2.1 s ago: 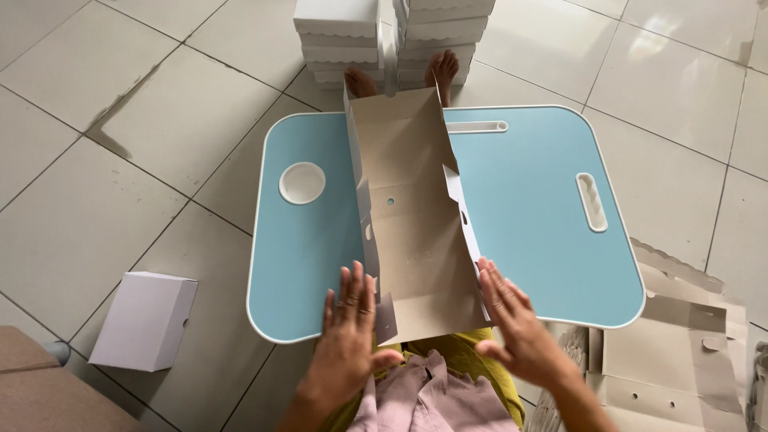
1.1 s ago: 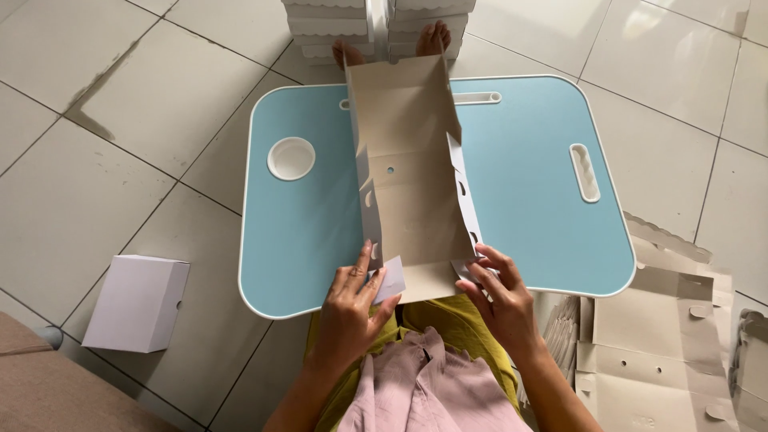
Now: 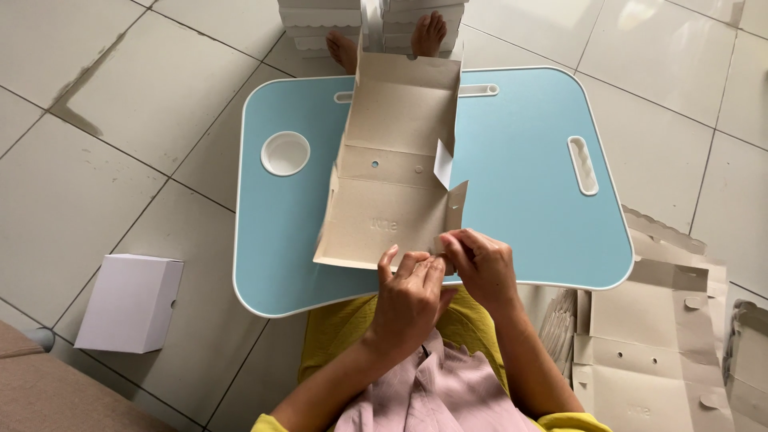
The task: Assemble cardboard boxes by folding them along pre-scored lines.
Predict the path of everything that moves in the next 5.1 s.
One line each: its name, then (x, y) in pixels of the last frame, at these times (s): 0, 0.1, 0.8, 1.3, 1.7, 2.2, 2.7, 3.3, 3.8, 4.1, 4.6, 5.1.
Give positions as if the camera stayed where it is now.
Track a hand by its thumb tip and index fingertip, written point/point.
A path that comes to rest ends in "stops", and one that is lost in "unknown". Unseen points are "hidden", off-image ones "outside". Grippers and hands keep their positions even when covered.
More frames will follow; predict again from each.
white folding cardboard box with brown interior: (394, 166) (387, 158) (381, 155) (381, 153) (385, 152) (442, 148) (444, 147) (441, 145) (434, 148) (423, 152) (400, 153) (393, 151)
left hand: (442, 282)/(441, 258) (434, 266)/(435, 244) (416, 252)/(417, 230) (418, 254)/(420, 238) (426, 260)/(441, 241) (412, 234)/(421, 209) (426, 237)/(424, 221) (422, 234)/(416, 219) (421, 235)/(400, 209) (393, 236)/(375, 214) (363, 171)/(367, 157) (424, 120)/(418, 129)
right hand: (449, 237)/(447, 243) (451, 239)/(443, 236) (438, 238)/(435, 228) (442, 234)/(450, 213) (453, 228)/(441, 227) (430, 267)/(438, 237) (456, 251)/(451, 233) (460, 241)/(451, 225) (438, 246)/(431, 230) (404, 262)/(393, 247) (495, 168)/(491, 160) (451, 157)/(458, 174)

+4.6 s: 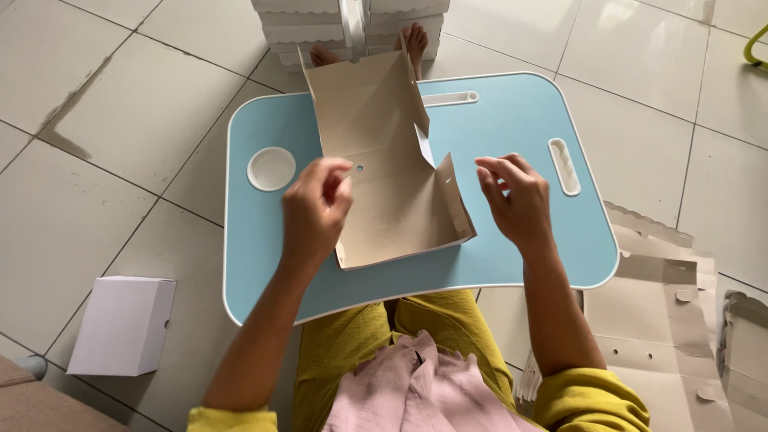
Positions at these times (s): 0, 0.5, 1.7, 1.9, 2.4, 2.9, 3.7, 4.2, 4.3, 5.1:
white folding cardboard box with brown interior: (382, 163) (379, 160) (368, 154) (368, 151) (374, 153) (391, 156) (403, 156) stops
left hand: (347, 182)/(350, 168) (408, 129)/(403, 137) (417, 179)/(421, 164) (422, 176)/(424, 162) (426, 180)/(428, 171) (320, 169)/(315, 157) (330, 197)/(329, 181) (349, 193)/(333, 183) (350, 194)/(334, 184) (351, 199)/(335, 186)
right hand: (476, 174)/(472, 166) (436, 164)/(444, 180) (431, 160)/(440, 172) (431, 162)/(441, 171) (434, 150)/(436, 157) (446, 141)/(451, 132) (365, 190)/(349, 165) (365, 199)/(354, 176) (366, 202)/(353, 177) (366, 205)/(350, 184)

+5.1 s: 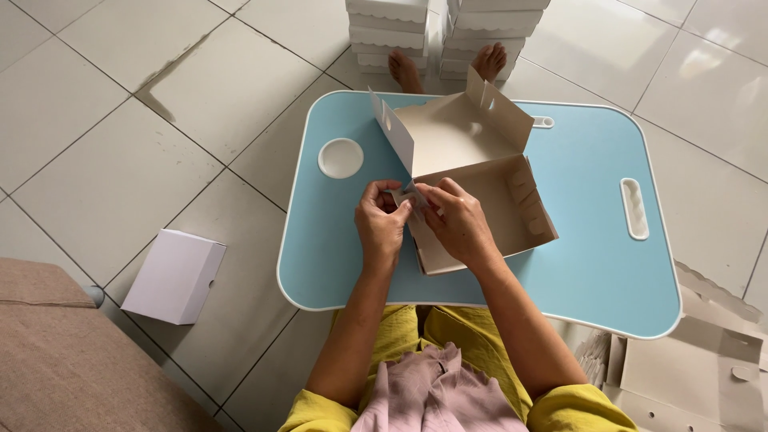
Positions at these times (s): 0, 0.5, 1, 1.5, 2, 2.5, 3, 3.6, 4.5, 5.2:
left hand: (412, 203)/(400, 187) (412, 205)/(401, 188) (401, 192)/(398, 182) (381, 172)/(369, 169) (391, 135)/(381, 140) (413, 156)/(404, 130) (505, 193)/(500, 161) (548, 143)/(561, 138) (539, 172)/(537, 174) (538, 175)/(540, 174)
right hand: (427, 210)/(416, 187) (429, 213)/(421, 192) (426, 209)/(418, 190) (441, 202)/(425, 180) (537, 133)/(527, 129) (523, 147)/(523, 113) (501, 189)/(530, 133) (560, 164)/(578, 148) (537, 167)/(547, 175) (539, 166)/(547, 170)

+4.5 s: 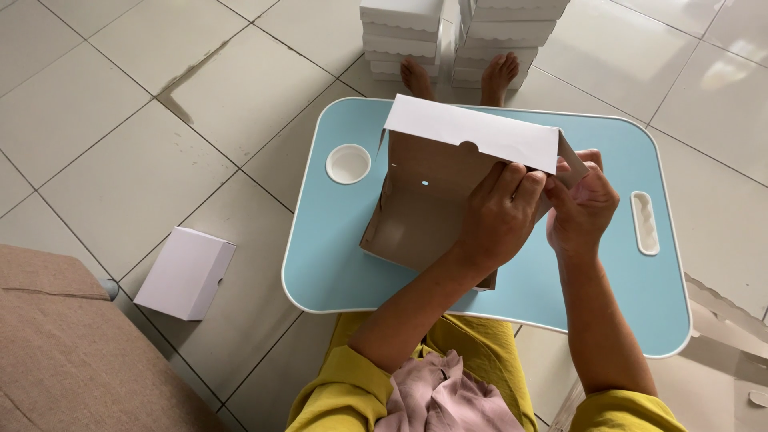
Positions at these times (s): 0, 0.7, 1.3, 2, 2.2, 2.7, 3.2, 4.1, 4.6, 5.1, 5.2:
white folding cardboard box with brown interior: (460, 186) (459, 178) (458, 177) (456, 187) (456, 181) (468, 178) (481, 187) (474, 181) (469, 174) (479, 173) (480, 171)
left hand: (541, 177)/(538, 179) (540, 179)/(541, 178) (539, 177)/(543, 169) (538, 170)/(541, 158) (543, 172)/(543, 160) (551, 179)/(566, 152) (429, 192)/(391, 137) (431, 210)/(399, 168) (405, 205)/(413, 195) (409, 187)/(406, 181) (413, 188)/(410, 182)
right hand: (541, 172)/(551, 180) (543, 171)/(552, 175) (546, 169)/(553, 174) (548, 166)/(557, 167) (545, 168)/(553, 170) (549, 167)/(565, 155) (562, 156)/(579, 151) (426, 176)/(433, 177) (455, 154)/(452, 169) (428, 186)/(436, 190) (428, 185)/(436, 191)

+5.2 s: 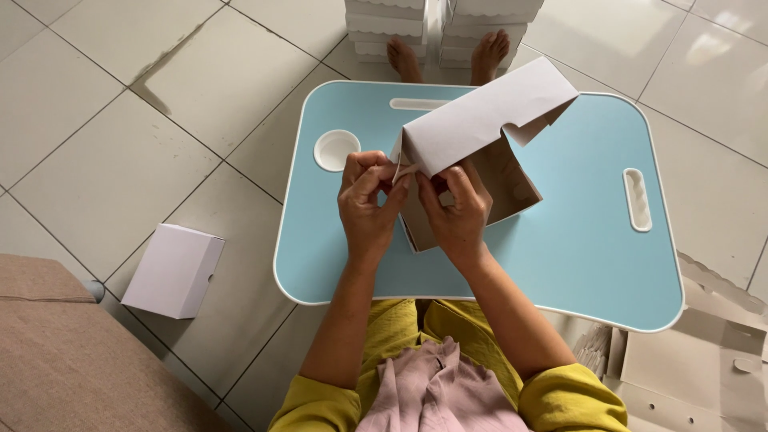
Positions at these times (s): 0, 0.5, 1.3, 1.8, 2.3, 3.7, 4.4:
white folding cardboard box with brown interior: (478, 156) (476, 155) (472, 165) (475, 173) (471, 175) (463, 168) (457, 191)
left hand: (408, 176)/(404, 170) (409, 173)/(402, 176) (410, 178)/(399, 174) (403, 177)/(397, 184) (396, 163)/(388, 173) (379, 152)/(382, 139) (365, 173)/(387, 151)
right hand: (424, 172)/(432, 178) (428, 180)/(425, 184) (418, 170)/(416, 154) (425, 165)/(428, 168) (567, 204)/(577, 200) (524, 148)/(534, 161) (525, 176)/(507, 135)

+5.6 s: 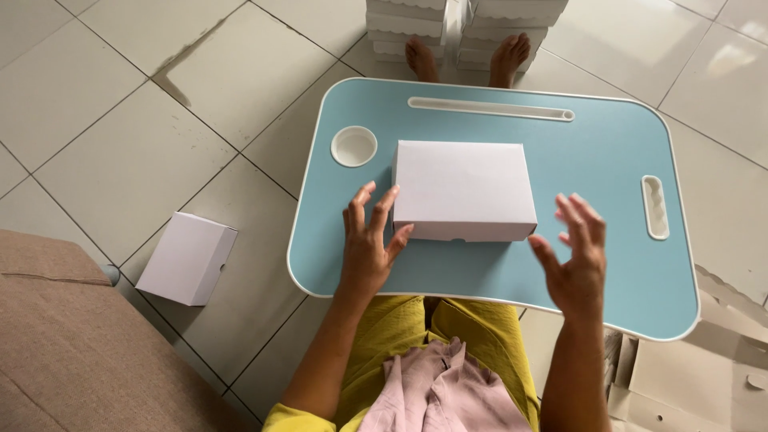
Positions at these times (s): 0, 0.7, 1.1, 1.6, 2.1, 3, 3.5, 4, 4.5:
white folding cardboard box with brown interior: (462, 190) (454, 188) (457, 187) (354, 172) (121, 205) (166, 271) (171, 262) stops
left hand: (413, 224)/(397, 188) (446, 200)/(441, 163) (411, 187)/(399, 145) (302, 189)/(279, 157) (84, 244)/(23, 236) (160, 297)/(127, 299) (210, 231)/(179, 209) (376, 161)/(372, 130) (474, 158)/(464, 123)
right hand: (531, 236)/(559, 198) (482, 192)/(510, 147) (503, 192)/(523, 163) (403, 162)/(408, 141) (192, 195)/(170, 157) (202, 249)/(178, 225) (259, 180)/(243, 158) (383, 143)/(385, 120) (501, 144)/(512, 121)

